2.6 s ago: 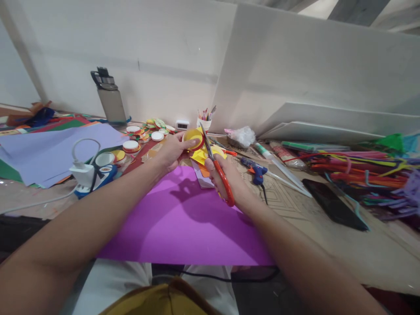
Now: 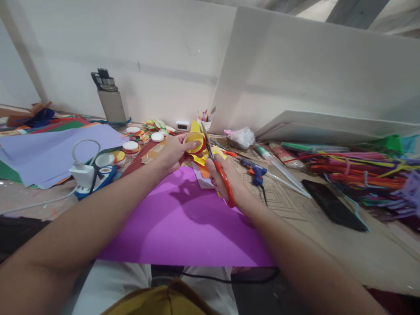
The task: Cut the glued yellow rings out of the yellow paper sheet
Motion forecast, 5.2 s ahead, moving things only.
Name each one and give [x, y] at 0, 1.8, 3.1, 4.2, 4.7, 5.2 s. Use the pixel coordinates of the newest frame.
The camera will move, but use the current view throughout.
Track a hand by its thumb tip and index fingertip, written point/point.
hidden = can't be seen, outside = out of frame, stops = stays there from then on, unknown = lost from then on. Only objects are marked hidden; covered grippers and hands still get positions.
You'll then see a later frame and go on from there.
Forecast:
pointed yellow paper piece: [198, 136] [206, 128] [214, 134] [207, 154] stops

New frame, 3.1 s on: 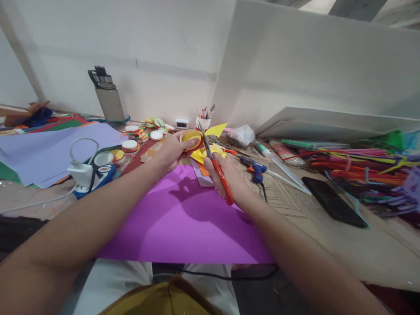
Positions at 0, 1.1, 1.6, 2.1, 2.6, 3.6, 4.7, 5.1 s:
red-handled scissors: [215, 163] [215, 162] [216, 163] [216, 164] [222, 160] [199, 195] [236, 155] [232, 158]
yellow ring with red band: [191, 140] [191, 140] [192, 142] [191, 142] [178, 145] [165, 149] stops
pointed yellow paper piece: [213, 131] [206, 152] [207, 154] [206, 154] [202, 161] [211, 167] [202, 200] [200, 222]
left hand: [204, 140]/[199, 137] [201, 140]/[196, 135] [203, 142]/[199, 137] [201, 142]/[199, 138] [183, 147]/[183, 141] [169, 140]/[170, 139] [196, 181]/[197, 177] [204, 159]/[196, 159]
right hand: [203, 158]/[210, 168] [203, 159]/[209, 166] [203, 159]/[210, 168] [202, 161]/[209, 170] [208, 155]/[212, 164] [197, 193]/[200, 195] [223, 150]/[225, 150] [223, 153]/[224, 153]

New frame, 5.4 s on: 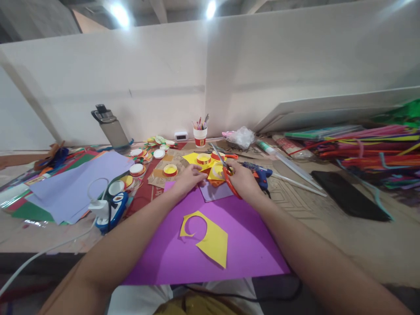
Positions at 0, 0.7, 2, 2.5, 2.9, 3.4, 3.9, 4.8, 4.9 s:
red-handled scissors: [225, 169] [232, 171] [223, 178] [221, 180] [221, 179] [222, 180] [220, 180] stops
pale-rimmed ring on yellow paper square: [217, 172] [201, 165] [185, 153] [191, 154] [190, 153] [189, 154] [187, 154] [184, 159] [184, 159]
left hand: [209, 174]/[202, 170] [207, 175]/[200, 166] [184, 151]/[186, 150] [189, 152]/[190, 151] [188, 153]/[191, 151] [188, 153]/[190, 152] [187, 152]/[190, 150] [198, 160]/[196, 156] [199, 160]/[195, 155]
right hand: [223, 171]/[222, 165] [222, 170]/[223, 161] [211, 177]/[212, 166] [210, 178]/[210, 176] [210, 179]/[208, 173] [210, 180]/[207, 173] [209, 180]/[208, 179] [208, 183]/[209, 183] [208, 182]/[210, 184]

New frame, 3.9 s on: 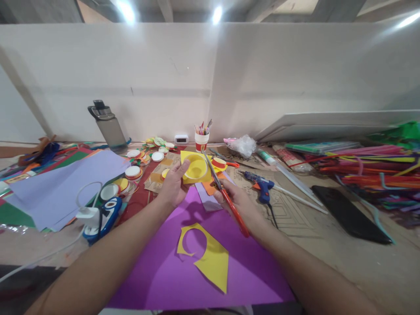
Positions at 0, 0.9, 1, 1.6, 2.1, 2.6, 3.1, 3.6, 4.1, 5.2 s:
pale-rimmed ring on yellow paper square: [196, 168] [195, 174] [196, 173] [194, 173] [193, 173] [196, 176] [195, 176] [193, 177] [194, 179] [195, 175]
left hand: [191, 159]/[192, 157] [202, 169]/[198, 163] [202, 169]/[198, 163] [201, 169]/[198, 164] [201, 168]/[196, 163] [204, 174]/[203, 166] [203, 174]/[201, 167] [201, 176]/[199, 169] [202, 177]/[201, 171] [204, 173]/[200, 168]
right hand: [212, 191]/[210, 189] [211, 194]/[211, 194] stops

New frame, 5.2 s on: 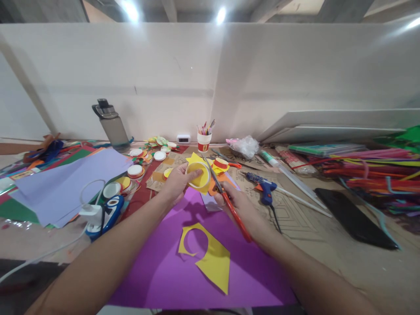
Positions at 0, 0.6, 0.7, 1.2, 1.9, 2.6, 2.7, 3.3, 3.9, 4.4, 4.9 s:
left hand: [206, 173]/[203, 167] [205, 174]/[203, 169] [206, 175]/[204, 170] [203, 174]/[202, 171] [202, 167]/[197, 162] [206, 175]/[197, 166] [205, 175]/[197, 166] [202, 176]/[195, 165] [200, 166]/[199, 163] [207, 176]/[205, 168] [205, 175]/[204, 169]

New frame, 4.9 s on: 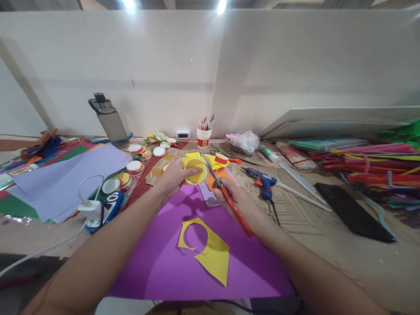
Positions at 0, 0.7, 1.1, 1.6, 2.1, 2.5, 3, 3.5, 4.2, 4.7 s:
left hand: [205, 170]/[203, 164] [203, 169]/[199, 163] [203, 171]/[200, 165] [198, 167]/[195, 160] [199, 163]/[196, 159] [202, 164]/[198, 157] [202, 164]/[197, 157] [197, 162]/[196, 159] [203, 163]/[200, 158] [198, 161]/[196, 159]

